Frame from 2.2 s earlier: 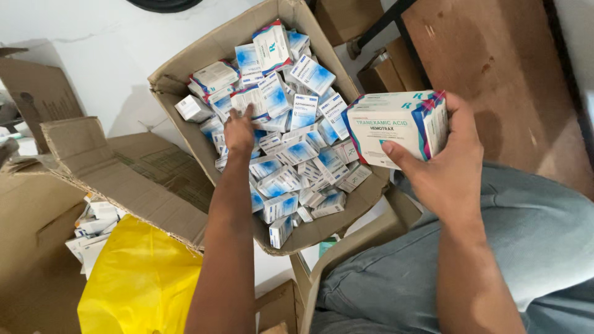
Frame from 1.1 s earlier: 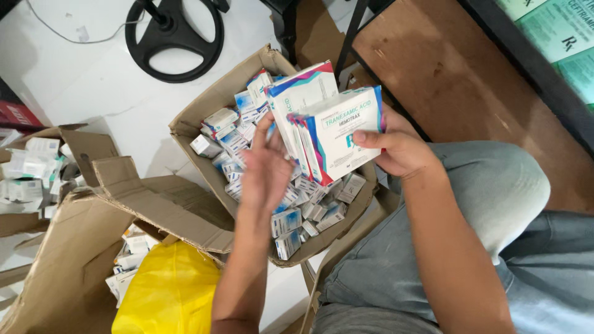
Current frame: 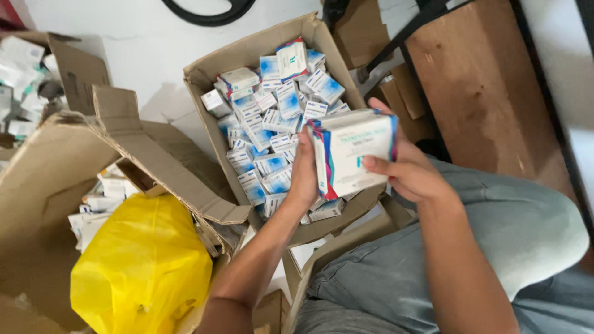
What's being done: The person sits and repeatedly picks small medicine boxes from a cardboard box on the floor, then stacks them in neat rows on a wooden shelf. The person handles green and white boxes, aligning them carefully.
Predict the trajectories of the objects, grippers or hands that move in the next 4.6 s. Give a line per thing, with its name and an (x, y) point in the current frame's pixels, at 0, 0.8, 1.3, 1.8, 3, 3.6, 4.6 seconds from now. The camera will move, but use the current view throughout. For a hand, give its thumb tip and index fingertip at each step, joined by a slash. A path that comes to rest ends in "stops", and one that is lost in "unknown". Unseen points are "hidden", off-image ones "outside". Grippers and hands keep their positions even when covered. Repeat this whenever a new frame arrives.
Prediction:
stack of white Hemotrax medicine boxes: (355, 153) (362, 112) (381, 106) (418, 134) (387, 184) (446, 155) (414, 174)
pair of white Hemotrax boxes: (238, 81) (235, 84) (257, 65) (328, 87) (300, 135) (319, 139) (353, 137)
left hand: (301, 135)/(324, 120) (240, 108)/(232, 94) (253, 90)/(250, 62) (316, 132)/(300, 89) (259, 140)/(272, 99) (304, 177)/(283, 135) (319, 180)/(315, 146)
right hand: (366, 164)/(374, 105) (364, 111)/(375, 86) (382, 112)/(397, 78) (447, 148)/(424, 115) (422, 205)/(401, 158) (487, 206)/(459, 144) (450, 207)/(433, 153)

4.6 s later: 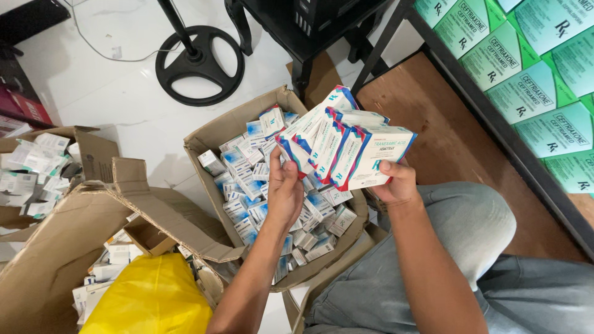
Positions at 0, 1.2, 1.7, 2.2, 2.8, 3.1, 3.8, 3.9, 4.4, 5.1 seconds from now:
stack of white Hemotrax medicine boxes: (357, 148) (328, 164) (328, 165) (332, 166) (355, 170) (484, 195) (517, 213) (519, 212) (524, 216) (466, 168)
left hand: (292, 163)/(287, 142) (280, 158)/(286, 142) (276, 163)/(282, 148) (281, 161)/(283, 144) (338, 190)/(303, 135) (434, 246)/(412, 131) (480, 246)/(502, 146) (487, 248)/(502, 147) (481, 249)/(507, 153) (464, 173)/(417, 98)
right hand: (384, 165)/(369, 134) (344, 175)/(339, 138) (345, 174)/(339, 143) (348, 169)/(339, 145) (378, 184)/(370, 129) (488, 245)/(534, 156) (471, 248)/outside (472, 247)/(592, 222) (482, 257)/(592, 230) (477, 207)/(498, 158)

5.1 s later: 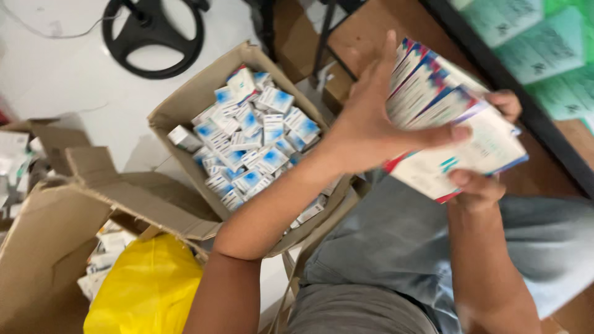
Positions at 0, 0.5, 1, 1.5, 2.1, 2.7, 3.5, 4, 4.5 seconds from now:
stack of white Hemotrax medicine boxes: (450, 125) (389, 80) (397, 108) (377, 91) (452, 142) outside (574, 216) (590, 219) (586, 221)
white Hemotrax box with red and blue edges: (241, 82) (241, 82) (230, 79) (233, 80) (365, 91) (562, 173) hidden hidden hidden
left hand: (446, 134)/(387, 41) (258, 81)/(260, 83) (223, 83)/(233, 85) (223, 86)/(225, 89) (344, 125)/(340, 51) (553, 290)/(559, 134) (578, 203)/outside outside (494, 259)/outside
right hand: (464, 172)/(491, 105) (401, 84)/(380, 70) (404, 112)/(382, 105) (390, 89)/(372, 80) (497, 190)/(479, 125) outside (509, 252)/outside (513, 247)/outside (522, 256)/outside

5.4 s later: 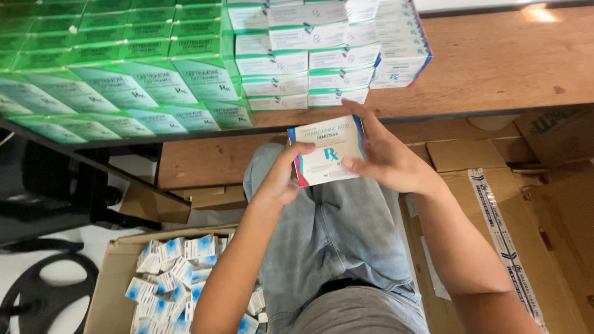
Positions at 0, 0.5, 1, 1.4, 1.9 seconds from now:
stack of white Hemotrax medicine boxes: (329, 150) (341, 149) (429, 82) outside outside
left hand: (310, 147)/(325, 140) (323, 137)/(321, 121) (409, 132)/(368, 16) (408, 13)/outside outside
right hand: (343, 164)/(344, 104) (357, 152)/(363, 107) (447, 127)/(452, 46) (436, 12)/outside (403, 6)/outside

